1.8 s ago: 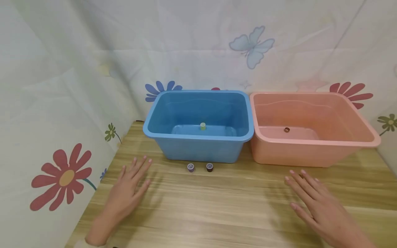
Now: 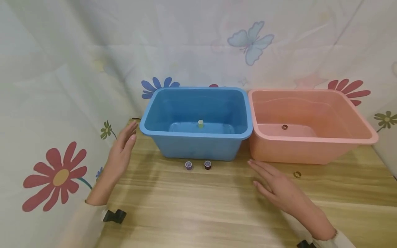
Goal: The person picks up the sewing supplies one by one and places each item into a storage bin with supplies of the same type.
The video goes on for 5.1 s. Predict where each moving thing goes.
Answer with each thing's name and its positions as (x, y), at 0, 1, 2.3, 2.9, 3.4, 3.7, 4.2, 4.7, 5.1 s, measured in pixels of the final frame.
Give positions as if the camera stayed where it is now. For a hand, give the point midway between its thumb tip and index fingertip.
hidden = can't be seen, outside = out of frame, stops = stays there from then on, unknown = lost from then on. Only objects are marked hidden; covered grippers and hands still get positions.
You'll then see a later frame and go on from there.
left hand: (134, 129) (143, 117) stops
right hand: (245, 172) (227, 166) (209, 163) (205, 163) stops

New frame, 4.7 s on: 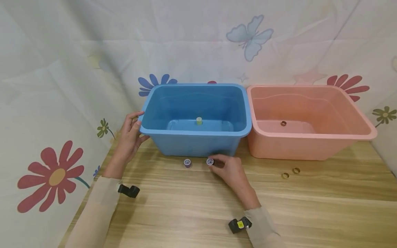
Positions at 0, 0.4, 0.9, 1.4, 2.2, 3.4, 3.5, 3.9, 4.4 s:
dark thread spool: (210, 163) (208, 163) (207, 162) (207, 159) (213, 148) (212, 127) (211, 123) (210, 110) (213, 87)
right hand: (205, 161) (203, 161) (202, 160) (203, 158) (207, 148) (206, 128) (206, 125) (205, 114) (207, 91)

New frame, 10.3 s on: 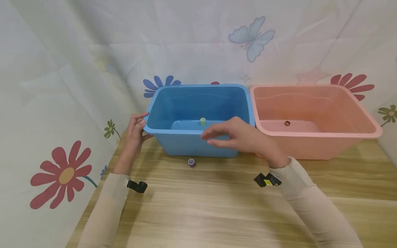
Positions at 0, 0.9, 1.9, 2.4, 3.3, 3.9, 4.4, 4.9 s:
right hand: (203, 142) (209, 165) (203, 165) (199, 163) (190, 160) stops

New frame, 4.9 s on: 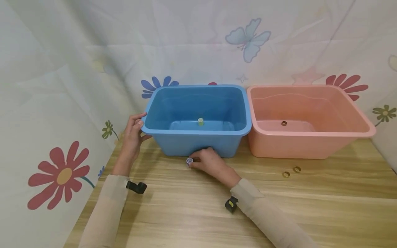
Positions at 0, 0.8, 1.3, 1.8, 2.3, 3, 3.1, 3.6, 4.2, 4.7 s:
purple thread spool: (190, 162) (189, 161) (189, 160) (194, 155) (195, 152) (195, 144) (195, 142) (193, 128) (198, 123) (200, 115)
right hand: (185, 162) (185, 161) (184, 160) (190, 155) (190, 153) (191, 146) (191, 143) (190, 130) (193, 125) (196, 119)

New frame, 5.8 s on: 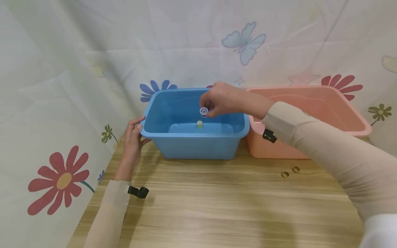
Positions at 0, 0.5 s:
purple thread spool: (204, 112) (200, 103)
right hand: (201, 114) (196, 105)

